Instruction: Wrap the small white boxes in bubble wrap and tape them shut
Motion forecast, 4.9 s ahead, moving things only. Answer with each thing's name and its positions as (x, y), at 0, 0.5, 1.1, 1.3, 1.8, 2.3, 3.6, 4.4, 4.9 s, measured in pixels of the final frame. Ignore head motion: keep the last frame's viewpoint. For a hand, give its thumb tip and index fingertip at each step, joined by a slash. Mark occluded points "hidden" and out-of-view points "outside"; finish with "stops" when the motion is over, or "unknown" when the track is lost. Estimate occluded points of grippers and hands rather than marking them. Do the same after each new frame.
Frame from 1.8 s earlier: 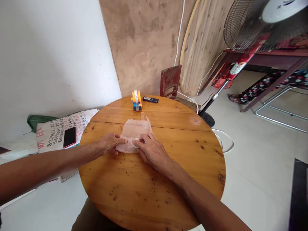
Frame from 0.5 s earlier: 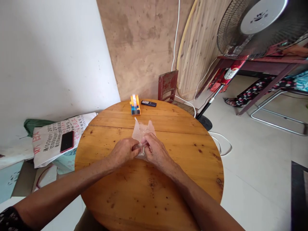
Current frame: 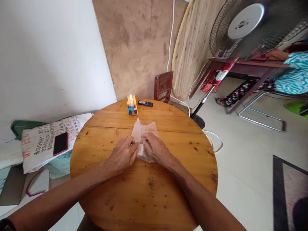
translucent bubble wrap sheet: (144, 139) (146, 141) (146, 140) (143, 140) (141, 138) (137, 140) (137, 141) (139, 141) (142, 142)
left hand: (136, 148)/(139, 148) (138, 148)/(140, 150) (138, 148)/(142, 149) (139, 148)/(142, 149) (138, 148)/(142, 137) (132, 144)/(133, 144) (136, 151)/(133, 148) (137, 151)/(135, 143) (137, 150)/(139, 141)
right hand: (146, 143)/(141, 138) (153, 144)/(152, 144) (151, 148)/(157, 138) (145, 144)/(152, 133) (142, 145)/(145, 135) (139, 152)/(139, 136) (230, 143)/(230, 145) (144, 124)/(139, 118) (142, 129)/(139, 118)

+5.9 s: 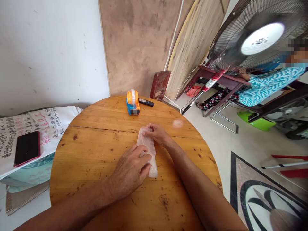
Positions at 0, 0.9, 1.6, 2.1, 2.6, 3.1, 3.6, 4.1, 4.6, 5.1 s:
translucent bubble wrap sheet: (147, 149) (148, 151) (146, 156) (145, 166) (143, 169) (148, 164) (144, 151) (146, 153) (148, 154) (149, 155)
small white box with red logo: hidden hidden hidden hidden hidden (148, 169) (146, 157) (146, 159) (148, 161) (149, 162)
left hand: (147, 162)/(151, 162) (144, 159)/(145, 156) (142, 157)/(135, 133) (139, 159)/(137, 160) (135, 176)/(148, 161) (147, 165)/(151, 156) (145, 151)/(146, 148) (151, 157)/(152, 148) (151, 161)/(153, 147) (151, 161)/(153, 147)
right hand: (143, 133)/(147, 132) (148, 140)/(154, 140) (149, 149)/(156, 149) (151, 179)/(151, 179) (149, 183)/(142, 182) (150, 159)/(155, 159) (145, 164)/(154, 130) (148, 157)/(154, 131) (156, 159)/(151, 147) (164, 155)/(158, 141)

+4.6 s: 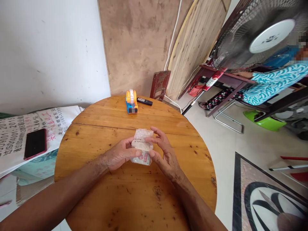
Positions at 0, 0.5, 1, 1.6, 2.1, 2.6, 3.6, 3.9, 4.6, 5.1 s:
translucent bubble wrap sheet: (142, 147) (143, 148) (142, 149) (141, 155) (144, 158) (140, 156) (136, 153) (136, 153) (139, 153) (139, 153)
small white box with red logo: (142, 153) (143, 154) (142, 153) (141, 157) (144, 160) (140, 157) (137, 152) (137, 152) (140, 152) (140, 152)
left hand: (144, 152)/(148, 141) (143, 152)/(148, 141) (143, 151)/(148, 141) (144, 153)/(147, 145) (145, 158)/(143, 152) (143, 150)/(140, 151) (136, 146)/(136, 146) stops
right hand: (149, 151)/(146, 141) (156, 147)/(152, 136) (144, 156)/(145, 139) (145, 146)/(145, 146) (149, 144)/(151, 145) (143, 149)/(141, 150) (143, 150)/(139, 151) (143, 152)/(138, 153) (150, 153)/(146, 151) (147, 156)/(145, 141)

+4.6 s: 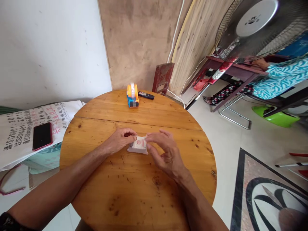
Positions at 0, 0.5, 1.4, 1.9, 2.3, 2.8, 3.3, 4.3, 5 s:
translucent bubble wrap sheet: (139, 144) (139, 145) (137, 146) (138, 147) (140, 147) (145, 148) (144, 144) (142, 153) (144, 138)
small white box with red logo: (140, 144) (139, 144) (136, 146) (136, 146) (139, 146) (145, 152) (143, 150) (142, 161) (142, 147)
left hand: (138, 138)/(137, 138) (139, 139)/(138, 138) (134, 135)/(136, 133) (138, 139)/(140, 135) (138, 146)/(139, 136) (144, 159)/(146, 128) (141, 155)/(144, 136) (139, 147)/(146, 135) (133, 130)/(134, 127)
right hand: (150, 145)/(146, 142) (147, 148)/(145, 133) (144, 153)/(143, 141) (144, 146)/(141, 147) (148, 139)/(147, 141) (161, 126)/(160, 130) (152, 134)/(152, 128) (145, 138)/(152, 140) (162, 125)/(160, 131)

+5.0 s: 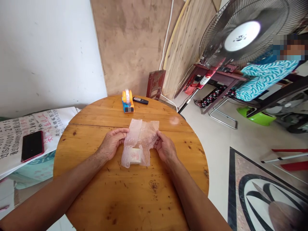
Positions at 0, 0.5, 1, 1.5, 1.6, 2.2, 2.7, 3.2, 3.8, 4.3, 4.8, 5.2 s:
translucent bubble wrap sheet: (140, 142) (141, 141) (146, 139) (146, 140) (144, 140) (139, 139) (134, 150) stops
small white box with red logo: (135, 156) (135, 156) (135, 156) (135, 156) (135, 156) (135, 156) (135, 156) (137, 147) (176, 146) stops
left hand: (129, 135)/(129, 131) (133, 139)/(126, 133) (121, 130)/(120, 125) (127, 140)/(126, 141) (124, 138)/(122, 140) (127, 142)/(130, 138) (124, 143)/(127, 142) (130, 158)/(135, 131) (136, 161)/(137, 135) (135, 166)/(133, 136) (127, 145)/(127, 133) (123, 153)/(124, 131)
right hand: (156, 129)/(154, 135) (151, 131)/(151, 131) (157, 129)/(160, 131) (162, 127)/(162, 131) (162, 127)/(162, 131) (160, 131)/(158, 129) (146, 180)/(143, 179) (140, 154)/(135, 139) (180, 148)/(179, 133) (137, 143)/(137, 133) (143, 139)/(140, 131) (145, 139)/(139, 131)

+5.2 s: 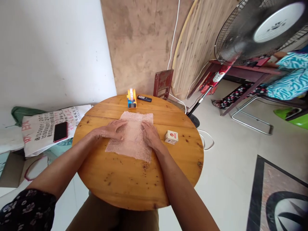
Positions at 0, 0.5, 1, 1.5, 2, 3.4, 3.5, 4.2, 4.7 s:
translucent bubble wrap sheet: (133, 135) (134, 136) (134, 137) (130, 138) (129, 135) (134, 127) (134, 128) (135, 133) (132, 130)
small white box with red logo: (171, 137) (171, 137) (171, 137) (164, 132) (135, 137) (135, 136) (136, 138) (135, 144) (131, 144)
left hand: (124, 140)/(127, 123) (124, 143)/(127, 125) (132, 168)/(136, 148) (128, 162)/(130, 151) (119, 153)/(122, 150) (134, 134)/(131, 134) (134, 135)/(131, 135) (134, 141)/(133, 139) (136, 141)/(135, 139)
right hand: (144, 130)/(140, 124) (141, 136)/(139, 134) (150, 133)/(147, 127) (165, 136)/(165, 127) (140, 143)/(136, 131) (141, 134)/(142, 133) (142, 135)/(143, 135) (146, 141)/(145, 142) (135, 145)/(135, 143)

